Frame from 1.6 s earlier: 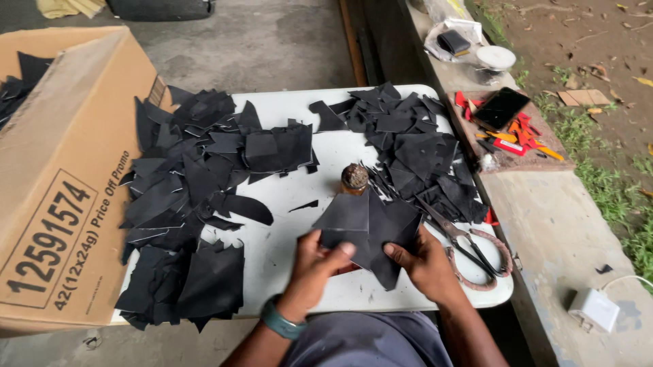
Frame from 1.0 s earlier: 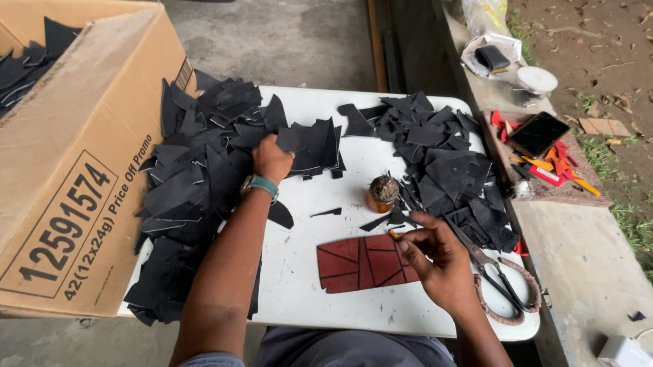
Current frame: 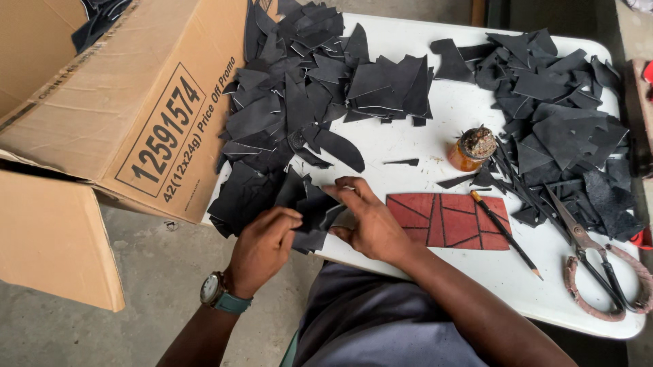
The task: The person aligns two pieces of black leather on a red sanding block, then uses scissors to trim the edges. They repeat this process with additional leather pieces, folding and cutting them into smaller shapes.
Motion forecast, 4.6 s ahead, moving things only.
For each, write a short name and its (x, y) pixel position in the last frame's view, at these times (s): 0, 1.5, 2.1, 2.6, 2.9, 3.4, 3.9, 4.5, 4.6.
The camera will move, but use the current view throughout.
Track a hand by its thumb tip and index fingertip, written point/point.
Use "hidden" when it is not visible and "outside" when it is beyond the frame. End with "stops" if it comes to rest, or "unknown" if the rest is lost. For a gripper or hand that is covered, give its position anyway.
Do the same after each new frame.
red patterned template: (449, 221) (449, 221) (449, 221) (449, 221) (488, 229) (482, 247) (450, 241) (580, 234) (592, 227)
dark leather piece with pointed corner: (318, 207) (546, 251) (589, 236) (540, 233) (542, 230) (523, 234) (459, 225) (572, 210) (586, 199)
dark leather piece with jagged edge: (298, 204) hidden outside (503, 233) (642, 269) stops
left hand: (292, 227)/(294, 222) (555, 257)/(567, 239) (452, 217)/(467, 193) (388, 206)/(388, 168) (481, 251)/(479, 199) (523, 230)/(517, 214) (480, 227)/(484, 220) (645, 206)/(608, 190) outside/(614, 186)
right hand: (333, 233)/(327, 191) (611, 288)/(583, 238) (632, 255)/(638, 237) (570, 237)/(567, 229) (571, 236)/(569, 228) (568, 245)/(580, 236) (504, 249)/(526, 222) outside outside

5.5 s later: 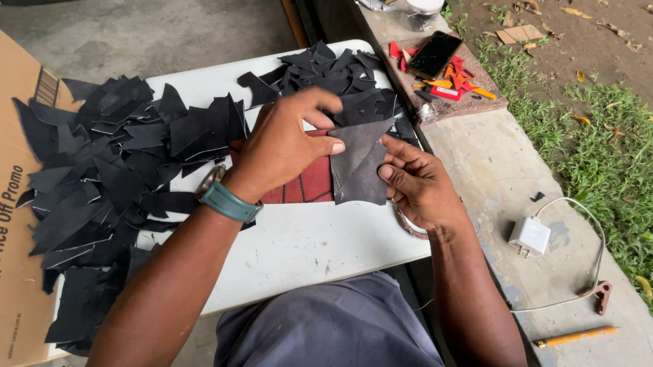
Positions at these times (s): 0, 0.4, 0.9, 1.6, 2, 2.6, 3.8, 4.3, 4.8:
red patterned template: (306, 181) (291, 190) (278, 199) (280, 197) (279, 191) (279, 198) (293, 193) (309, 162) (324, 152)
dark leather piece with pointed corner: (359, 162) (344, 168) (333, 175) (338, 177) (342, 178) (341, 180) (351, 177) (380, 167) (386, 161)
dark leather piece with jagged edge: (220, 217) (220, 217) (220, 217) (220, 217) (220, 217) (220, 217) (220, 217) (230, 204) (264, 195)
left hand: (342, 145)/(339, 113) (324, 154)/(328, 131) (313, 159)/(307, 146) (318, 163)/(313, 149) (323, 133)/(325, 149) (320, 167)/(324, 151) (324, 150)/(325, 128) (234, 203)/(205, 195) (242, 186)/(236, 179)
right hand: (383, 169)/(378, 142) (368, 176)/(356, 149) (358, 183)/(347, 159) (354, 191)/(351, 170) (354, 189)/(354, 178) (354, 192)/(349, 165) (347, 188)/(346, 171) (374, 175)/(376, 158) (379, 170)/(380, 146)

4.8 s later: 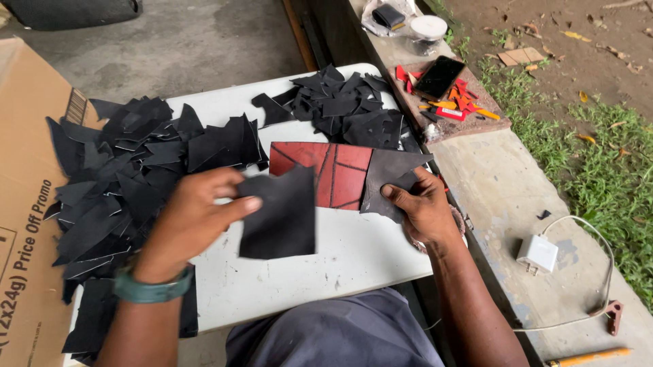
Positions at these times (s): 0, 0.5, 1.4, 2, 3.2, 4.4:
red patterned template: (333, 173) (377, 183) (339, 173) (281, 200) (252, 186) (234, 210)
dark leather piece with jagged edge: (279, 214) (330, 184) (328, 178) (332, 176) (329, 176) (328, 194)
left hand: (254, 205)/(248, 198) (312, 171)/(305, 158) (312, 163)/(306, 153) (315, 158)/(310, 151) (318, 165)/(314, 147) (305, 189)/(286, 185)

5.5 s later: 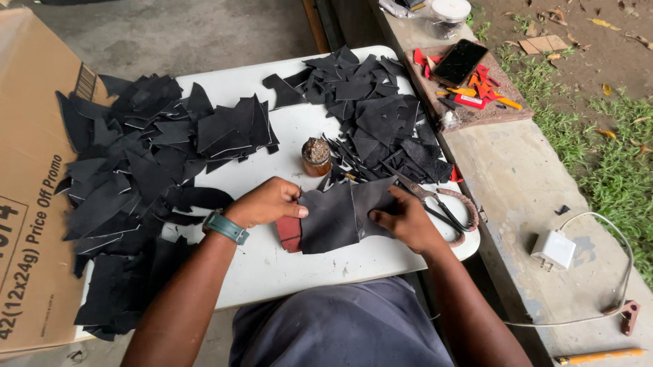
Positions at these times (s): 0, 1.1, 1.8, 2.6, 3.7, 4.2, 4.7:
red patterned template: (290, 232) (316, 222) stops
dark leather piece with pointed corner: (375, 206) (370, 212) (377, 193) (378, 194) (404, 193) (411, 186) (415, 185)
dark leather piece with jagged edge: (329, 217) (324, 225) (316, 201) (331, 193) (346, 182) (346, 179) (351, 178)
left hand: (307, 213)/(303, 210) (331, 209)/(322, 195) (227, 196)/(312, 182) (313, 219)/(332, 162) (364, 221)/(364, 198) (364, 220)/(365, 216) (367, 213)/(365, 216)
right hand: (373, 216)/(379, 198) (365, 209)/(363, 202) (377, 186)/(372, 174) (357, 216)/(383, 173) (384, 229)/(387, 183) (388, 227)/(396, 172) (380, 223)/(393, 177)

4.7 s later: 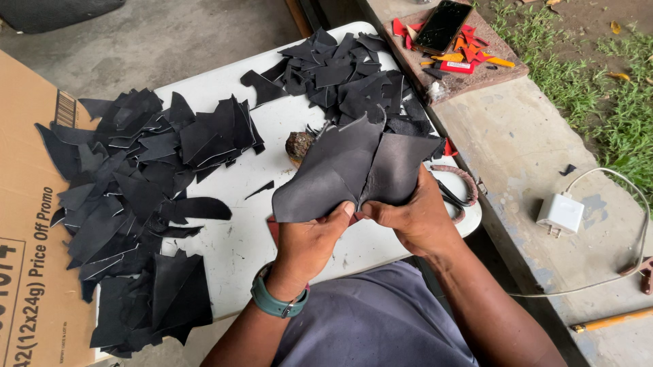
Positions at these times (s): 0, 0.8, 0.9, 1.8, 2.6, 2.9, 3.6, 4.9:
dark leather piece with pointed corner: (398, 168) (392, 165) (402, 168) (404, 178) (401, 192) (405, 200) (389, 179) (388, 179)
dark leather piece with jagged edge: (330, 171) (329, 171) (341, 186) (356, 189) (343, 196) (351, 207) (344, 184) (338, 196)
left hand: (350, 205)/(349, 208) (356, 203)/(358, 194) (356, 210)/(351, 191) (355, 211)/(363, 171) (365, 224)/(369, 194) (366, 243)/(379, 214) (351, 214)/(354, 181) (357, 222)/(358, 180)
right hand: (367, 212)/(375, 163) (361, 199)/(375, 168) (377, 207)/(380, 172) (388, 207)/(384, 188) (380, 224)/(365, 190) (401, 238)/(376, 216) (373, 218)/(366, 187) (365, 211)/(367, 203)

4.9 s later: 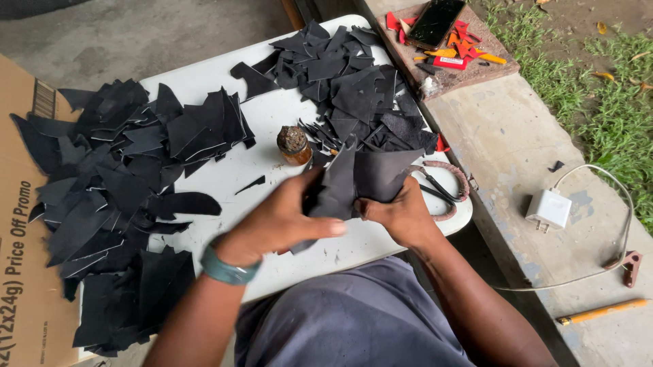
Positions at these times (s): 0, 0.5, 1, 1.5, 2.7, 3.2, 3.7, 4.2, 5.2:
dark leather piece with pointed corner: (384, 174) (386, 177) (381, 181) (381, 179) (372, 214) (370, 213) (368, 212) (375, 206) (382, 194)
dark leather piece with jagged edge: (333, 191) (335, 172) (327, 176) (327, 174) (327, 206) (333, 203) (332, 189) (341, 185) (330, 194)
left hand: (352, 217)/(354, 175) (346, 194)/(348, 171) (344, 188)/(348, 177) (342, 187)/(345, 172) (341, 184)/(350, 169) (342, 183)/(344, 169) (346, 183)/(344, 171) (354, 181)/(352, 168) (349, 198)/(349, 180)
right hand: (359, 206)/(362, 198) (369, 189)/(382, 166) (369, 192)/(365, 170) (361, 193)/(359, 174) (364, 191)/(364, 180) (363, 190)/(363, 178) (363, 185)/(362, 177) (360, 184)/(364, 177) (363, 203)/(363, 185)

